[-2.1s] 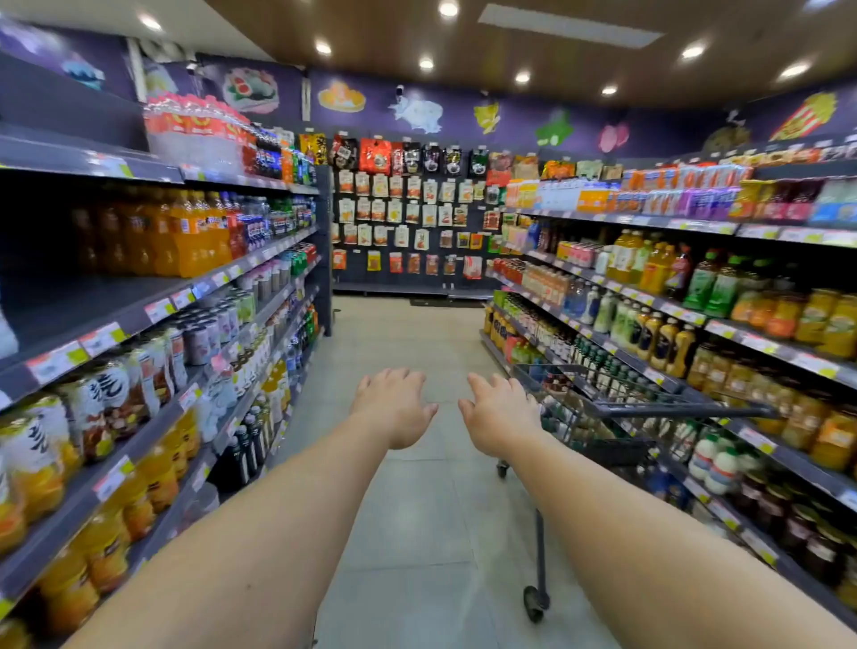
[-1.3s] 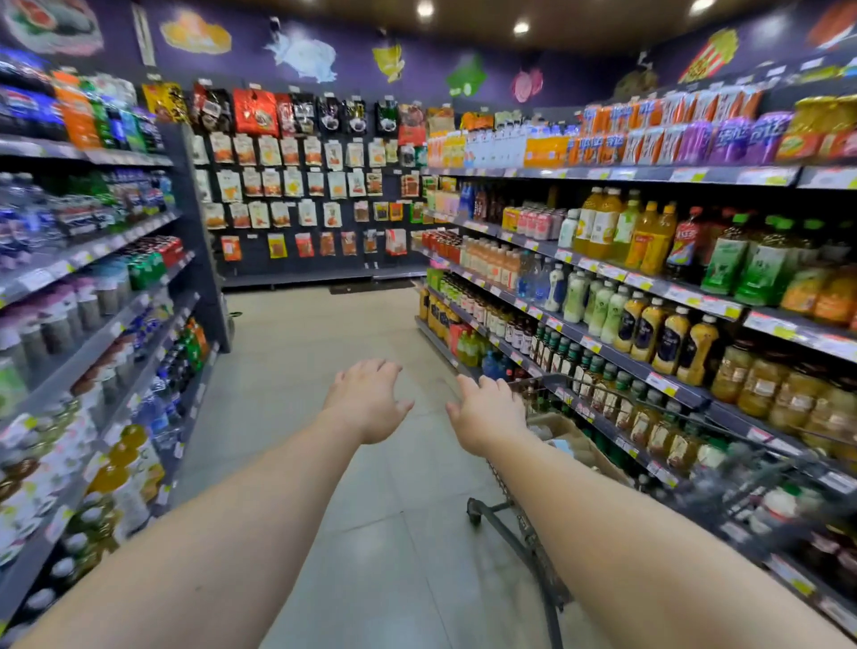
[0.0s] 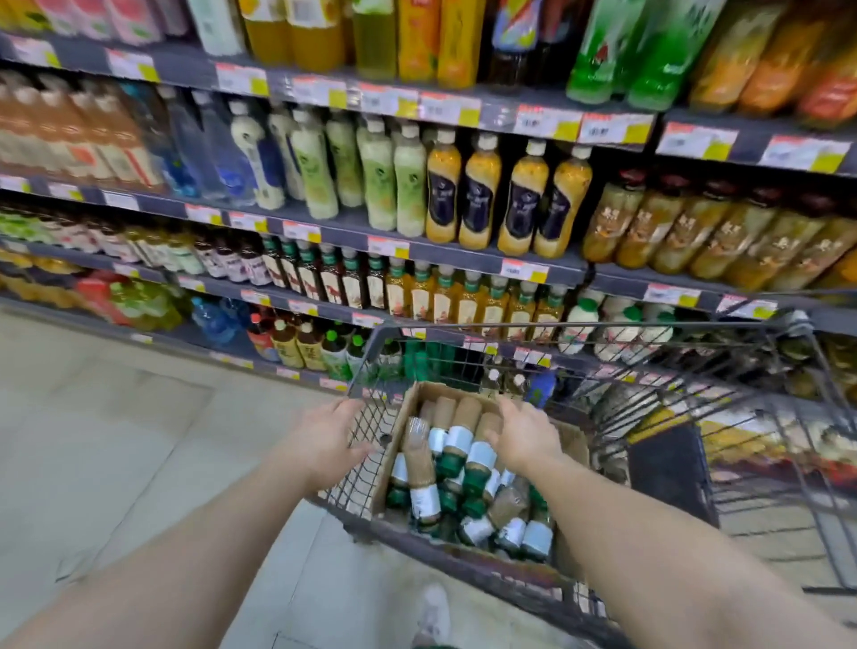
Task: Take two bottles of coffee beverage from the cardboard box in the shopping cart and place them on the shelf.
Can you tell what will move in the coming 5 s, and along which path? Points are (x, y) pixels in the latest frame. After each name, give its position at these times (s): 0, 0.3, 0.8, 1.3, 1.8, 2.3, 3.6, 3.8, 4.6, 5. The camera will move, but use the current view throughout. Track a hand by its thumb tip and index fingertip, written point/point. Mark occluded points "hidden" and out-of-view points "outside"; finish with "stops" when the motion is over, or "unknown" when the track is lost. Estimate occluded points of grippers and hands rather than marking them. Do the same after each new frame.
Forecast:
green-capped Starbucks latte bottle: (459, 435) (459, 435) (459, 435) (459, 435) (454, 433) (440, 390) outside outside outside outside
green-capped Starbucks latte bottle: (483, 452) (483, 452) (483, 452) (483, 452) (483, 452) (491, 464) outside outside outside outside
left hand: (373, 436)/(361, 393) (393, 413)/(390, 381) (417, 402)/(432, 375) (434, 430)/(453, 401) (429, 407)/(459, 391) (425, 400)/(427, 375) outside outside outside outside
right hand: (487, 426)/(499, 391) (479, 423)/(498, 401) (469, 451)/(506, 440) (460, 462)/(480, 472) (449, 436)/(469, 424) (440, 446)/(465, 462) outside outside outside outside

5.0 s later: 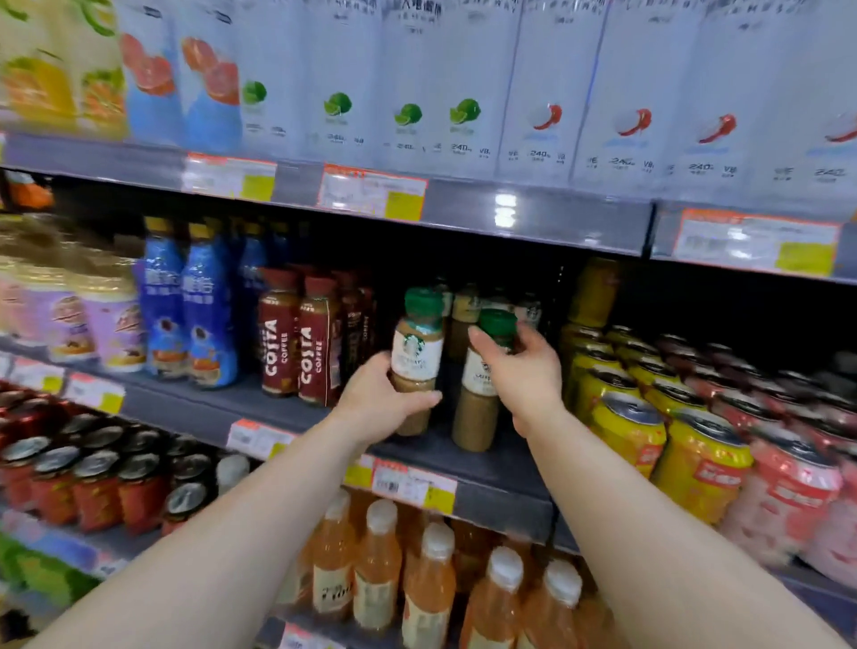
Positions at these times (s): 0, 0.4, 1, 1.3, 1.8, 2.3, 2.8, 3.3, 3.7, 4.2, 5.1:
green-capped Starbucks latte bottle: (416, 359) (422, 367) (426, 337) (431, 330) (436, 320) (430, 319) (427, 313) stops
green-capped Starbucks latte bottle: (482, 380) (490, 379) (476, 347) (472, 338) (472, 327) (464, 325) stops
left hand: (440, 395)/(416, 362) (432, 419)/(420, 373) (428, 378)/(412, 347) (430, 365)/(417, 348) (435, 353)/(419, 341) (428, 350)/(414, 340) (432, 356)/(413, 336) (449, 392)/(444, 365) outside unknown
right hand: (469, 329)/(490, 323) (456, 433)/(488, 410) (449, 390)/(483, 377) (452, 374)/(476, 365) (459, 361)/(478, 355) (450, 359)/(469, 351) (445, 366)/(472, 352) (454, 405)/(468, 390) outside unknown

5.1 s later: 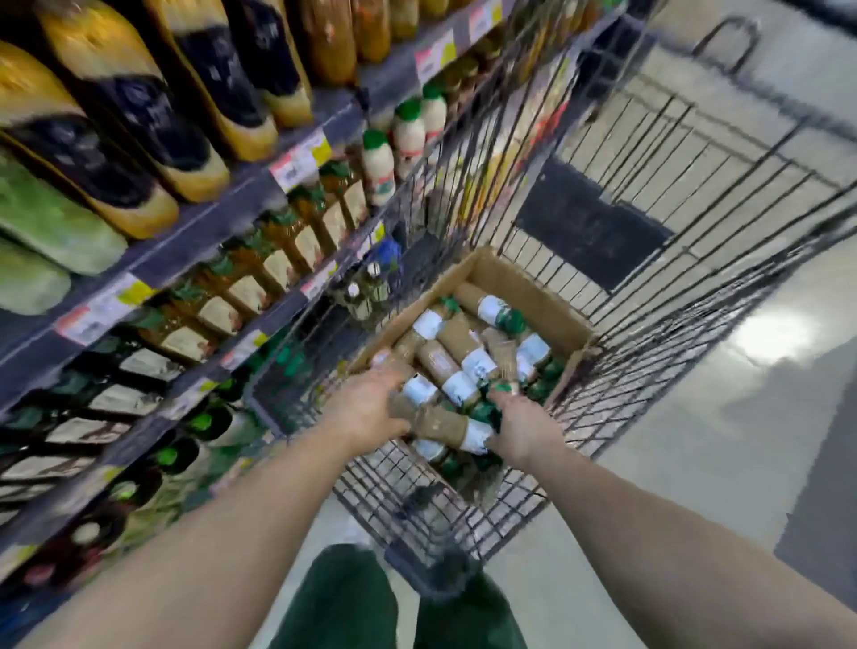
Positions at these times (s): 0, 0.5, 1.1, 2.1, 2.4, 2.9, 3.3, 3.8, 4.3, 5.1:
green-capped Starbucks latte bottle: (455, 430) (462, 427) (421, 358) (195, 480) outside hidden hidden hidden hidden hidden
green-capped Starbucks latte bottle: (469, 353) (469, 353) (472, 357) (292, 483) outside hidden hidden hidden hidden hidden
left hand: (413, 425)/(403, 373) (448, 433)/(451, 420) (423, 386)/(406, 363) (257, 501)/(249, 404) outside unknown
right hand: (485, 438)/(489, 393) (499, 417)/(503, 391) (481, 393)/(505, 382) (246, 433)/(265, 397) unknown

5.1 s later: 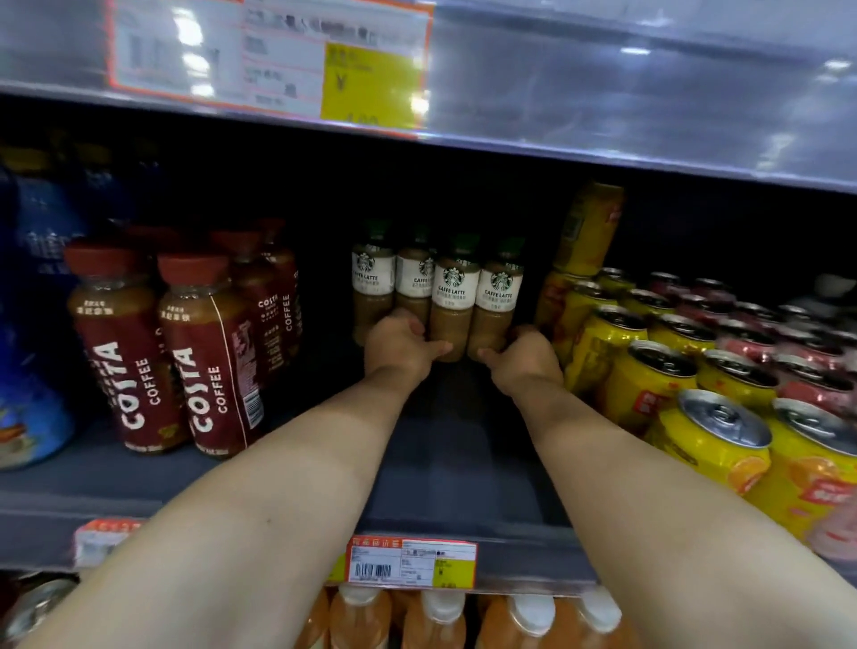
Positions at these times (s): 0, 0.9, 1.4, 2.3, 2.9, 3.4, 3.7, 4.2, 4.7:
left hand: (450, 346)/(425, 334) (418, 308)/(404, 318) (378, 324)/(346, 304) (439, 454)/(421, 431) unknown
right hand: (478, 348)/(507, 338) (492, 340)/(514, 329) (447, 353)/(444, 326) (438, 466)/(450, 453) unknown

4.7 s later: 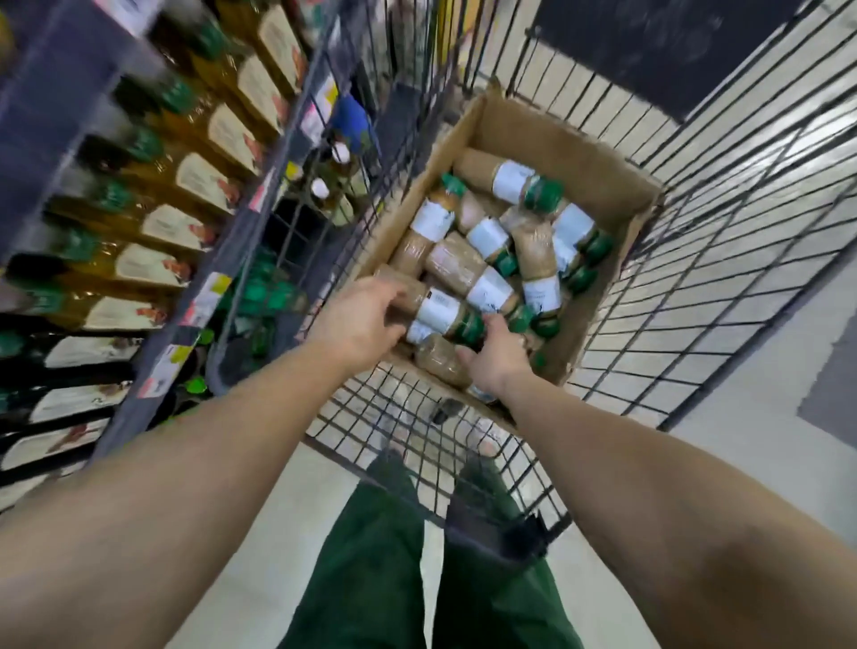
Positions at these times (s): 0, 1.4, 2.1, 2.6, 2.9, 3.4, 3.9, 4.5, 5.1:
green-capped Starbucks latte bottle: (428, 305) (441, 282) (181, 612) hidden hidden hidden hidden hidden hidden
green-capped Starbucks latte bottle: (477, 280) (488, 302) (348, 594) hidden hidden hidden hidden hidden hidden
left hand: (401, 327)/(403, 289) (428, 324)/(422, 273) outside/(221, 490) unknown
right hand: (457, 346)/(483, 317) (494, 326)/(522, 305) outside/(348, 609) unknown

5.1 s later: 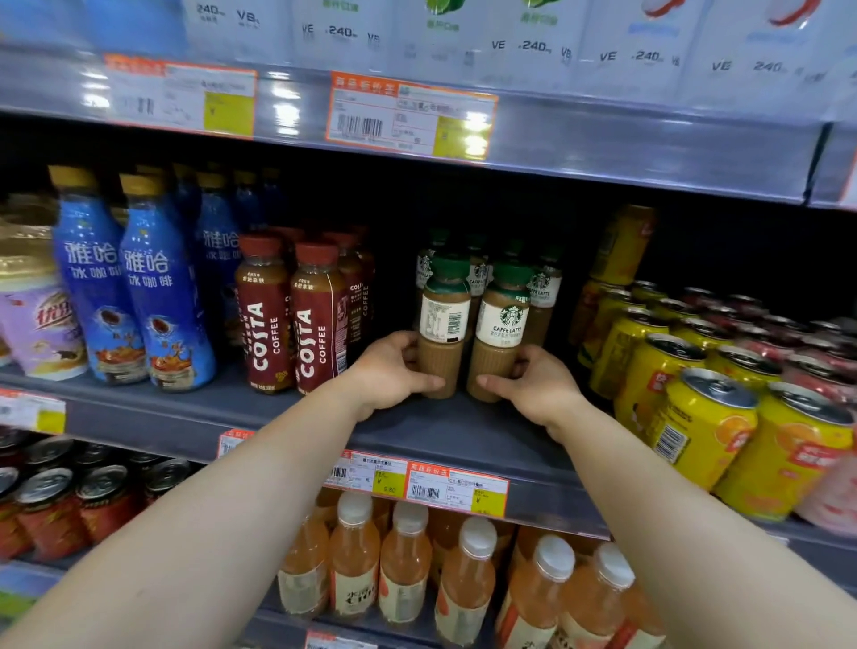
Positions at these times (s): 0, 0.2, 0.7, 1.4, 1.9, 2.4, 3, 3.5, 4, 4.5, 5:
green-capped Starbucks latte bottle: (443, 325) (443, 320) (433, 310) (422, 292) (421, 290) (421, 290) hidden hidden hidden hidden hidden
green-capped Starbucks latte bottle: (501, 331) (494, 330) (476, 320) (460, 299) (459, 297) (459, 297) hidden hidden hidden hidden hidden
left hand: (442, 389)/(424, 342) (467, 378)/(429, 334) (443, 360)/(421, 326) (430, 340)/(401, 312) (424, 336)/(400, 314) (479, 367)/(438, 341) unknown
right hand: (475, 379)/(501, 353) (472, 377)/(497, 348) (460, 367)/(482, 340) (445, 337)/(472, 322) (445, 337)/(474, 321) (491, 384)/(511, 364) unknown

